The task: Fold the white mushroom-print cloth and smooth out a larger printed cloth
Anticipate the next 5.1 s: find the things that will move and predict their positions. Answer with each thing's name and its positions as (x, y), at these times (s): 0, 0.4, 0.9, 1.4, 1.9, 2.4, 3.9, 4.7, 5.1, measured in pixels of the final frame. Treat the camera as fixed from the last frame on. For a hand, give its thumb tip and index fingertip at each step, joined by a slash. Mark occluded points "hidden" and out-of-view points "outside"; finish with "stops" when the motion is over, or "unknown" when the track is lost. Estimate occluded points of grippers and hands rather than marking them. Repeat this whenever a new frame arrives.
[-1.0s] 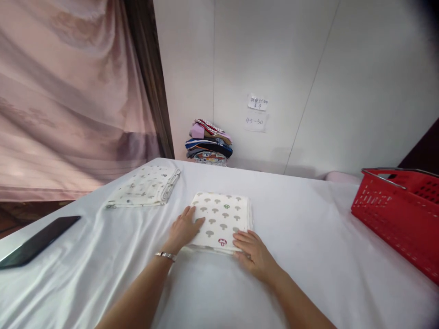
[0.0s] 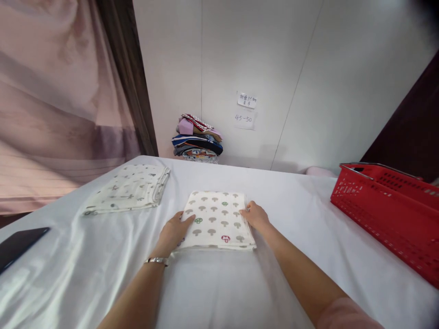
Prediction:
right hand: (242, 211)/(246, 211) (244, 210)/(246, 213) (244, 209)/(247, 213) (248, 209)/(248, 212) (247, 204)/(247, 209) (241, 201)/(245, 204) (246, 214)/(250, 218) (245, 220)/(249, 224) (250, 220)/(252, 224)

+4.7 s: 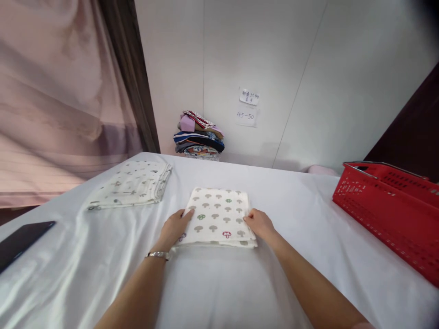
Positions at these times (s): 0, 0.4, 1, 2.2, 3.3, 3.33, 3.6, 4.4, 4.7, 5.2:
right hand: (245, 218)/(249, 221) (250, 217)/(252, 221) (252, 217)/(252, 220) (244, 219)/(249, 207) (244, 199)/(246, 202) (244, 199)/(246, 202) (249, 198)/(249, 201) (247, 194)/(248, 199) (246, 192)/(247, 197) (248, 197)/(249, 204)

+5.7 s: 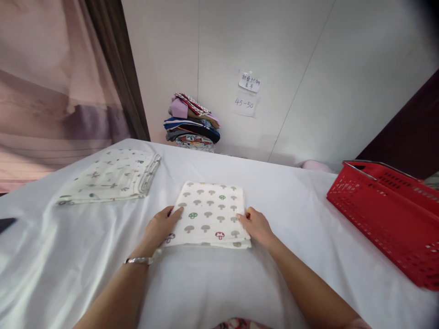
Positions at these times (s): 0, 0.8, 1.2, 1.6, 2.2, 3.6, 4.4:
left hand: (181, 208)/(178, 210) (181, 208)/(178, 210) (181, 208)/(179, 210) (180, 209)/(180, 212) (181, 212)/(179, 211) (220, 192)/(213, 181) (242, 229)/(234, 211)
right hand: (240, 215)/(246, 221) (238, 209)/(244, 216) (244, 208)/(244, 214) (229, 208)/(230, 197) (224, 203)/(231, 191) (226, 206)/(230, 196) (232, 206)/(231, 199)

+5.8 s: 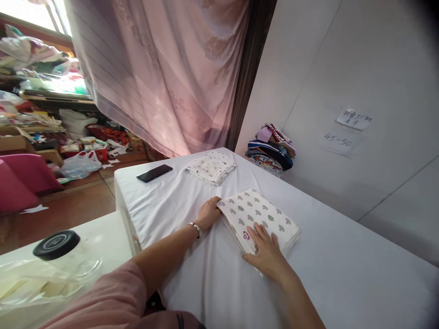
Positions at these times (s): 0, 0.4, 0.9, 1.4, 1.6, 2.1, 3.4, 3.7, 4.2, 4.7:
folded white mushroom-print cloth: (259, 226) (257, 222) (258, 221) (257, 219) (257, 220) (253, 223) (250, 227) (250, 229) (273, 214) (276, 224)
left hand: (220, 208)/(223, 202) (218, 207)/(218, 204) (222, 205)/(228, 197) (243, 217)/(246, 208) (235, 201)/(233, 194) (235, 199)/(230, 196) (231, 211)/(219, 204) (234, 212)/(224, 206) (255, 192)/(245, 183) (258, 218)/(251, 205)
right hand: (247, 255)/(249, 228) (248, 258)/(249, 228) (246, 257)/(248, 227) (245, 257)/(248, 226) (250, 244)/(252, 223) (291, 230)/(295, 222) (279, 235)/(287, 225) (279, 229)/(286, 225) (304, 221)/(315, 216) (298, 233)/(310, 232)

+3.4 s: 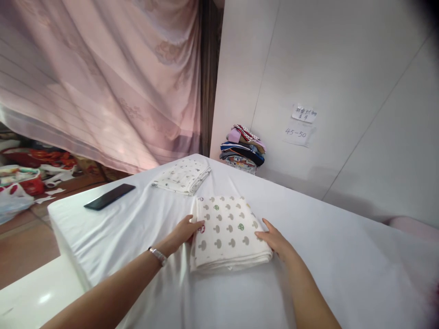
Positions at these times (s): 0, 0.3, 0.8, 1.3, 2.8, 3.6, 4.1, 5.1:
folded white mushroom-print cloth: (228, 231) (229, 234) (248, 213) (254, 221) (247, 221) stops
left hand: (206, 220)/(194, 216) (209, 221)/(199, 216) (227, 195)/(218, 188) (235, 220)/(228, 209) (243, 242)/(244, 241) (243, 243)/(245, 240) (242, 243)/(245, 241) (270, 264)/(274, 258)
right hand: (257, 231)/(264, 219) (256, 226)/(263, 219) (275, 212)/(285, 205) (273, 225)/(284, 220) (277, 265)/(273, 256) (283, 266)/(277, 263) (279, 269)/(277, 270) (281, 266)/(278, 266)

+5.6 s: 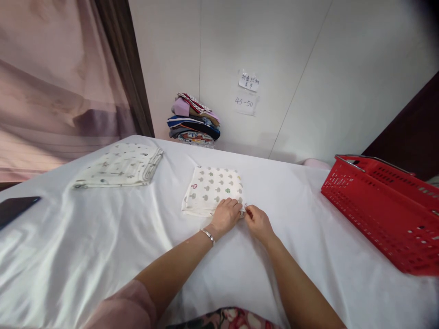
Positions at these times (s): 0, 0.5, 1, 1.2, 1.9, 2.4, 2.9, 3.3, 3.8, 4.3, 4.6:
left hand: (239, 211)/(241, 211) (238, 210)/(238, 210) (238, 213)/(240, 210) (238, 213)/(240, 210) (220, 209)/(223, 208) (190, 208)/(197, 208) (180, 202)/(179, 208) (186, 201)/(182, 206) (189, 200)/(183, 204) (190, 198)/(192, 193) (206, 199)/(203, 189)

